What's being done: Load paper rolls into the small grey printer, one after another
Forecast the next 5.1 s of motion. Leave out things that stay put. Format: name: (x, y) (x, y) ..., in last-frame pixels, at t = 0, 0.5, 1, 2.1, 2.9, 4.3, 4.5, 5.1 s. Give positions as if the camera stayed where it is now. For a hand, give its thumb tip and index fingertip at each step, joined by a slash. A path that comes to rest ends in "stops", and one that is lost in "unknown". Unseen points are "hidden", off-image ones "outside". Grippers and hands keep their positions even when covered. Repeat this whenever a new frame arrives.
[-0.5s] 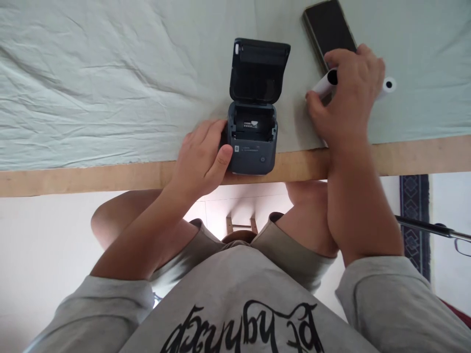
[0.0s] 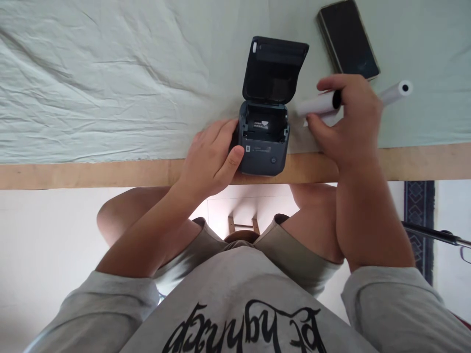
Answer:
paper roll with wide black core: (319, 103) (307, 106) (274, 112) (263, 130) (265, 150) stops
left hand: (246, 150)/(246, 124) (248, 149)/(245, 124) (250, 150)/(247, 124) (255, 146)/(250, 114) (254, 153)/(250, 115) (259, 181)/(257, 120) (264, 184)/(241, 112) (259, 179)/(242, 125)
right hand: (310, 117)/(312, 90) (296, 118)/(309, 83) (276, 124)/(270, 119) (279, 134)/(274, 132) (308, 99)/(304, 78) (266, 133)/(269, 108) (273, 128)/(271, 103) (280, 142)/(277, 98)

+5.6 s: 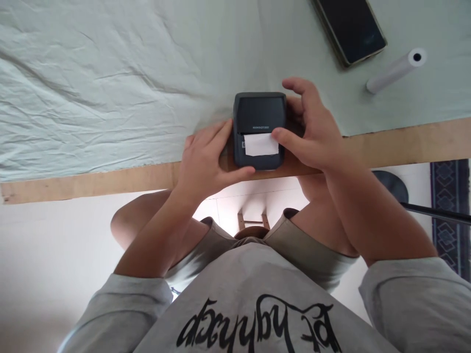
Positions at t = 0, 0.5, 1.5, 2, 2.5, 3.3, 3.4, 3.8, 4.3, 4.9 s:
paper roll with wide black core: (261, 144) (261, 144) (259, 126) (359, 63) (318, 86) (309, 96) stops
paper roll with narrow core: (396, 72) (396, 72) (396, 72) (396, 72) (396, 72) (398, 70) (398, 70) (421, 36) (265, 100) (254, 126)
left hand: (257, 166)/(241, 121) (247, 156)/(241, 122) (237, 154)/(238, 122) (232, 155)/(238, 123) (234, 153)/(238, 123) (237, 151)/(236, 122) (238, 151)/(237, 122) (240, 150)/(238, 122) (238, 150)/(238, 122) (242, 145)/(237, 122)
right hand: (268, 140)/(274, 90) (286, 87)/(292, 86) (267, 129)/(252, 107) (373, 33)/(340, 57) (305, 102)/(318, 78) (370, 88)/(390, 59) (371, 91)/(389, 59) (384, 79)/outside (270, 107)/(246, 96) (257, 131)/(255, 144)

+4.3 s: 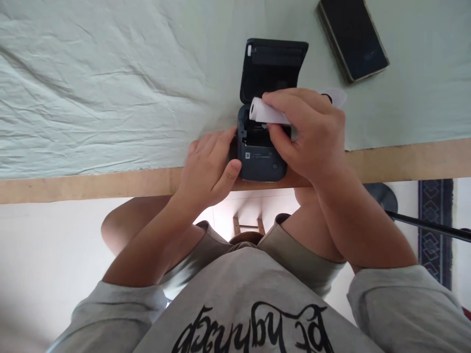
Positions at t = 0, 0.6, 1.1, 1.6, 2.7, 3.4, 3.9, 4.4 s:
paper roll with narrow core: (271, 112) (258, 137) (265, 139) (263, 157) stops
left hand: (243, 162)/(242, 131) (247, 157)/(241, 131) (246, 113)/(234, 79) unknown
right hand: (276, 119)/(252, 106) (262, 143)/(259, 155) (261, 160)/(264, 168) (266, 165)/(261, 170) (267, 138)/(300, 159) (271, 137)/(295, 161) (285, 128)/(292, 161) (271, 148)/(307, 155)

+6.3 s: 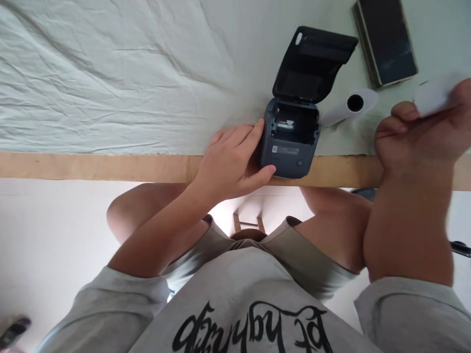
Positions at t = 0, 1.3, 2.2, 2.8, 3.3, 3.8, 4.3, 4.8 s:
paper roll with wide black core: (343, 111) (345, 110) (311, 105) (294, 119) (294, 131) (294, 132) (292, 151) (292, 151)
left hand: (274, 168)/(265, 124) (273, 168)/(267, 122) (274, 168)/(265, 122) (275, 169)/(267, 123) (283, 141)/(277, 106) (278, 149)/(279, 91) (279, 134)/(280, 105) (281, 121)/(270, 106)

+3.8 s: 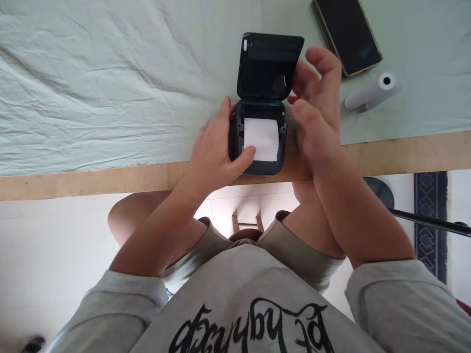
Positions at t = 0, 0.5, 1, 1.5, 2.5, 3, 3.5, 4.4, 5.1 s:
paper roll with wide black core: (261, 132) (261, 150) (261, 150) (261, 150) (261, 150) (261, 150) (260, 129) (337, 98) (305, 105)
left hand: (251, 149)/(243, 94) (246, 136)/(246, 107) (247, 123)/(240, 109) (256, 170)/(248, 118) (249, 161)/(244, 126) (245, 156)/(242, 126) (247, 154)/(243, 125) (239, 150)/(242, 127) (240, 151)/(242, 126)
right hand: (294, 105)/(301, 54) (265, 120)/(264, 103) (260, 130)/(259, 108) (272, 125)/(262, 105) (268, 143)/(273, 99) (282, 111)/(289, 92) (269, 127)/(255, 116) (295, 106)/(296, 106) (295, 119)/(301, 88)

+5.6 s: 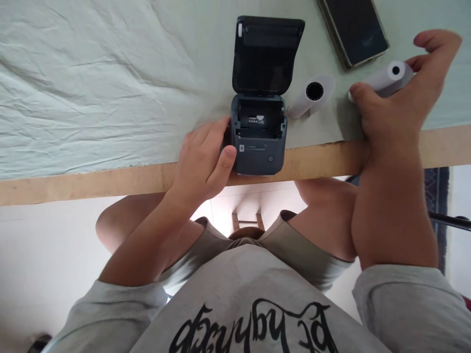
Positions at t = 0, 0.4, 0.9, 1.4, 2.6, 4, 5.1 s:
paper roll with narrow core: (380, 81) (377, 86) (395, 68) (389, 55) (254, 116) (257, 129) (261, 150)
left hand: (237, 151)/(238, 123) (237, 146)/(236, 124) (232, 126)/(233, 111) (248, 135)/(249, 106) (247, 159)/(235, 121) (252, 148)/(231, 85) (246, 125)/(237, 102)
right hand: (348, 98)/(402, 46) (351, 102)/(397, 55) (366, 103)/(402, 48) (372, 82)/(406, 44) (271, 119)/(262, 124) (276, 80)/(285, 3) (263, 124)/(298, 138)

